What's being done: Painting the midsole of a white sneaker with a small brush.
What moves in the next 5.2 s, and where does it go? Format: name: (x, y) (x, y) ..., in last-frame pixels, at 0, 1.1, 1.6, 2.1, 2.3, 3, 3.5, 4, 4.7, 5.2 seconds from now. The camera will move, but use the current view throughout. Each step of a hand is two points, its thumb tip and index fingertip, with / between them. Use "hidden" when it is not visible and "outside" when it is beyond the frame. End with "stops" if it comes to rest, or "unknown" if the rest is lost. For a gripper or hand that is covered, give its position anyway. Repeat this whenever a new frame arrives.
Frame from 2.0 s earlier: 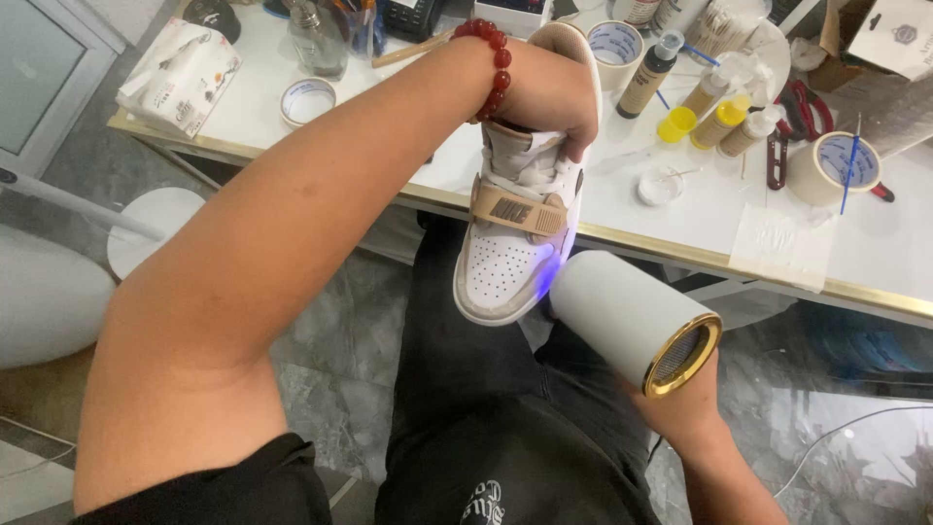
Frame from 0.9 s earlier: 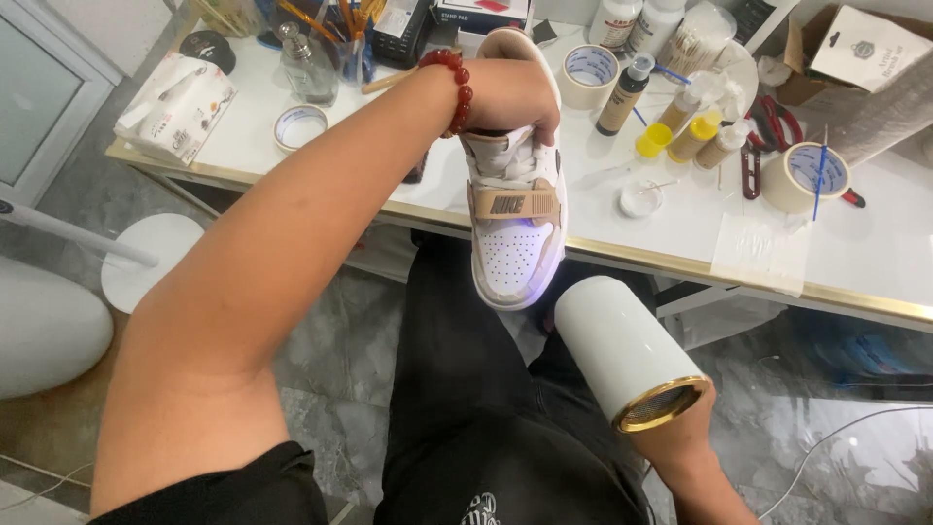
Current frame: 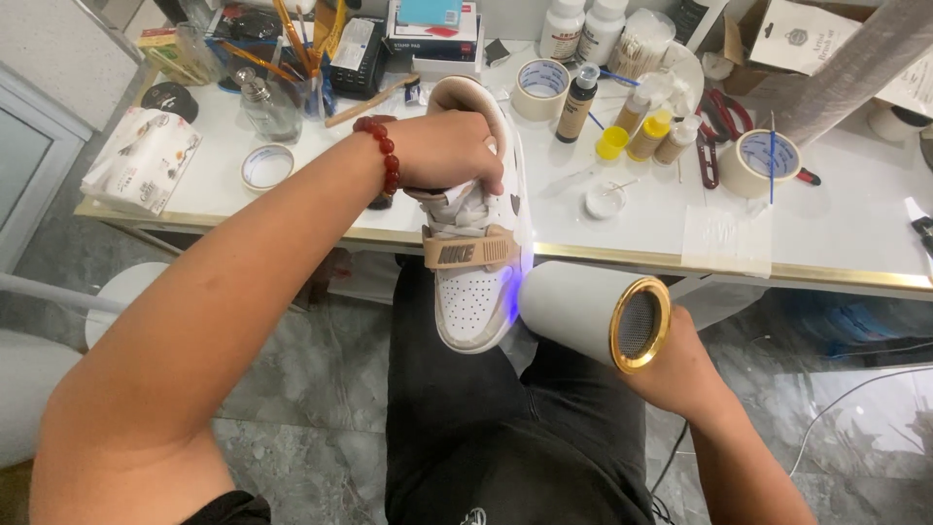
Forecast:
white and tan sneaker: (475, 233) (473, 237) (473, 247) (467, 276) (466, 279) (457, 308) (455, 314) (476, 307) (390, 239) (390, 290)
white hair dryer with gold rim: (595, 315) (574, 379) (568, 405) (593, 380) (620, 342) (587, 411) (616, 360) (619, 362) (598, 391) (598, 360)
left hand: (496, 192)/(479, 189) (490, 196)/(471, 196) (486, 215)/(462, 209) (466, 252)/(467, 245) (457, 261)/(485, 241) (436, 307)/(449, 299) (425, 307)/(439, 299) (429, 379)/(433, 365) (362, 271)/(374, 252) (329, 325)/(345, 298)
right hand: (606, 341)/(610, 322) (585, 391)/(600, 371) (584, 403)/(602, 387) (590, 404)/(590, 362) (603, 361)/(602, 334) (590, 413)/(610, 386) (593, 382)/(588, 356) (628, 388)/(620, 337) (606, 410)/(618, 386) (592, 389)/(603, 357)

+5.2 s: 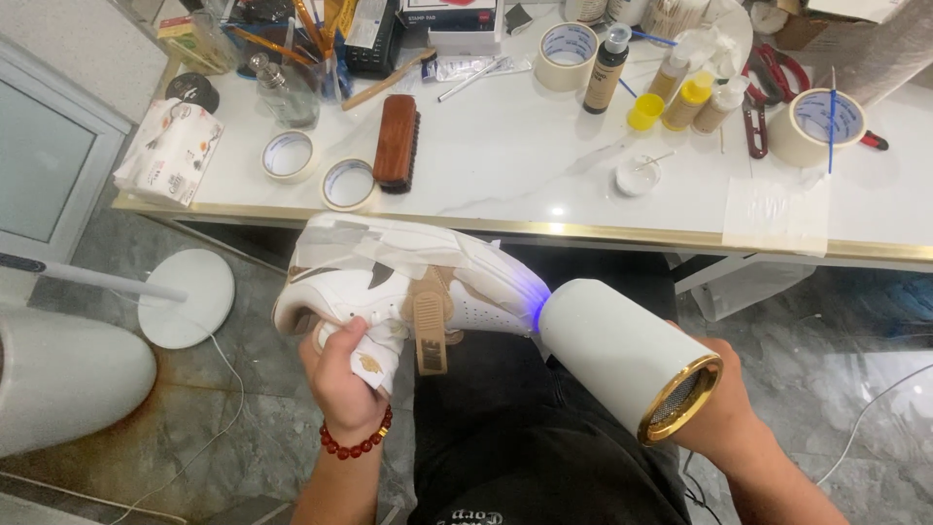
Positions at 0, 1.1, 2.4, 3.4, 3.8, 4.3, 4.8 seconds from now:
white and tan sneaker: (411, 289) (422, 309) (423, 308) (439, 316) (429, 321) (412, 320) (393, 323)
white hair dryer with gold rim: (630, 360) (620, 335) (607, 304) (587, 360) (576, 374) (561, 371) (567, 363)
left hand: (351, 325)/(367, 298) (356, 349)/(366, 310) (383, 378)/(390, 316) (367, 355)/(415, 321) (360, 353)/(415, 311) (361, 344)/(395, 302) (366, 363)/(409, 313)
right hand: (623, 391)/(636, 357) (616, 367)/(626, 337) (587, 336)/(599, 298) (565, 362)/(578, 337) (544, 374)/(559, 355) (547, 374)/(575, 359) (554, 368)/(581, 357)

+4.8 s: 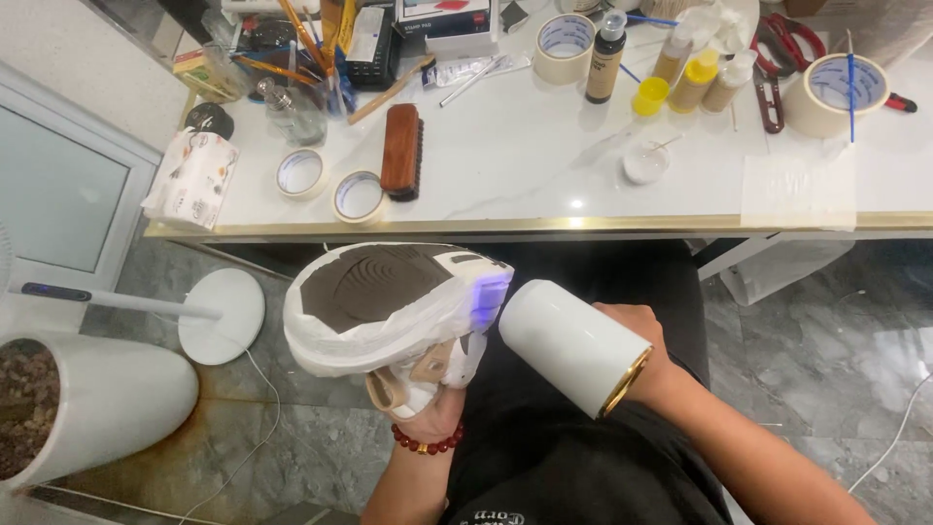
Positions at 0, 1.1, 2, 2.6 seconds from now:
white and tan sneaker: (397, 318) (423, 335) (451, 335) (453, 339)
white hair dryer with gold rim: (574, 347) (637, 378) (640, 394) (671, 397)
left hand: (373, 359)/(412, 307) (368, 371)/(401, 307) (379, 382)/(431, 335) (376, 401)/(415, 330)
right hand: (561, 353)/(587, 341) (594, 354)/(601, 345) (629, 363)/(635, 352) (637, 382)/(643, 368)

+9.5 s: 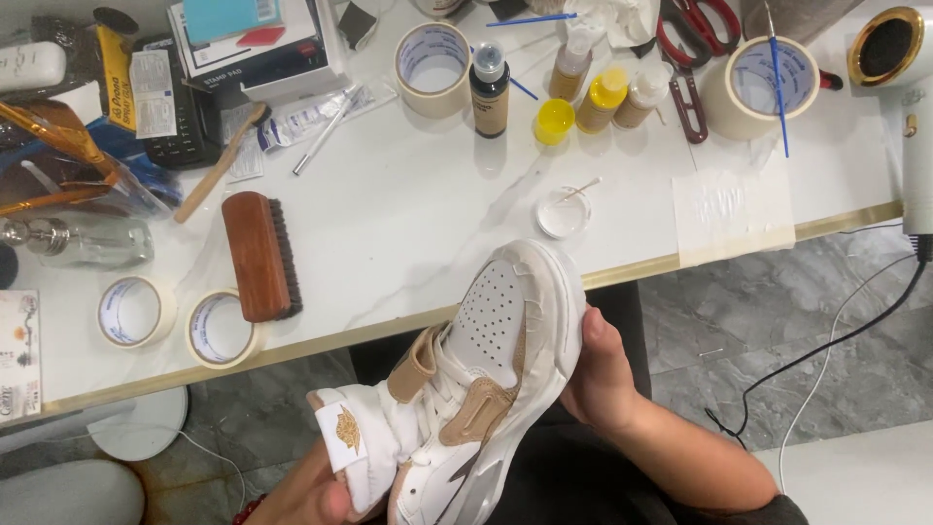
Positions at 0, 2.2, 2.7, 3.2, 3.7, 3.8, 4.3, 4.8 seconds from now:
white and tan sneaker: (466, 391) (452, 376) (450, 375) (440, 383) (433, 368) (431, 363) (440, 357) (440, 360)
right hand: (597, 313)/(520, 285) (555, 359)/(523, 273) (554, 360)/(524, 274) (571, 314)/(557, 285) (490, 374)/(506, 270) (485, 384)/(500, 268) (486, 371)/(509, 262) (479, 408)/(504, 272)

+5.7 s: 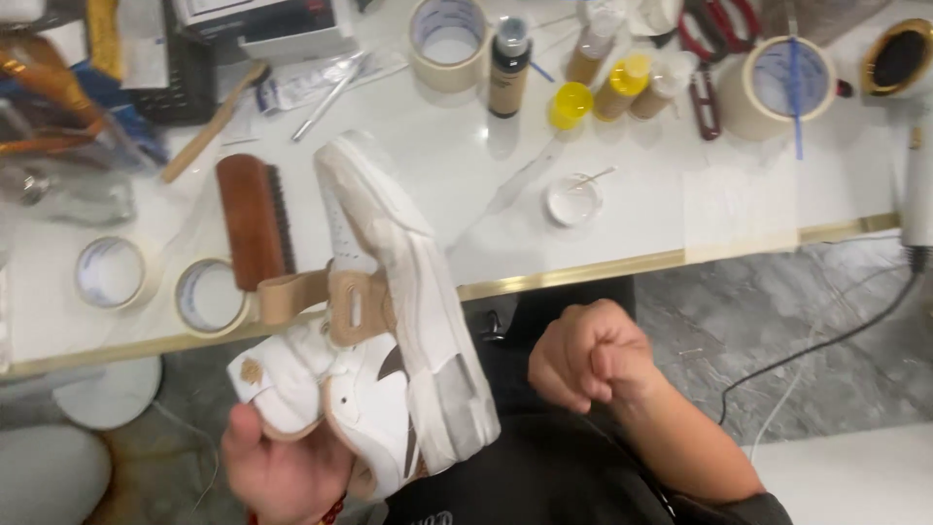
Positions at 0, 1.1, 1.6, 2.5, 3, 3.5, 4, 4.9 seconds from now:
white and tan sneaker: (382, 328) (386, 324) (386, 323) (390, 319) (392, 305) (395, 311) (403, 307) (394, 319)
left hand: (232, 413)/(301, 333) (236, 423)/(314, 340) (232, 414)/(308, 338) (217, 405)/(314, 321) (360, 422)/(351, 327) (392, 402)/(387, 355) (410, 461)/(404, 353) (417, 404)/(397, 342)
right hand: (650, 381)/(619, 401) (641, 289)/(548, 279) (611, 302)/(596, 320) (508, 401)/(476, 349) (511, 394)/(477, 337) (516, 394)/(491, 335) (516, 397)/(488, 336) (815, 78)/(800, 60)

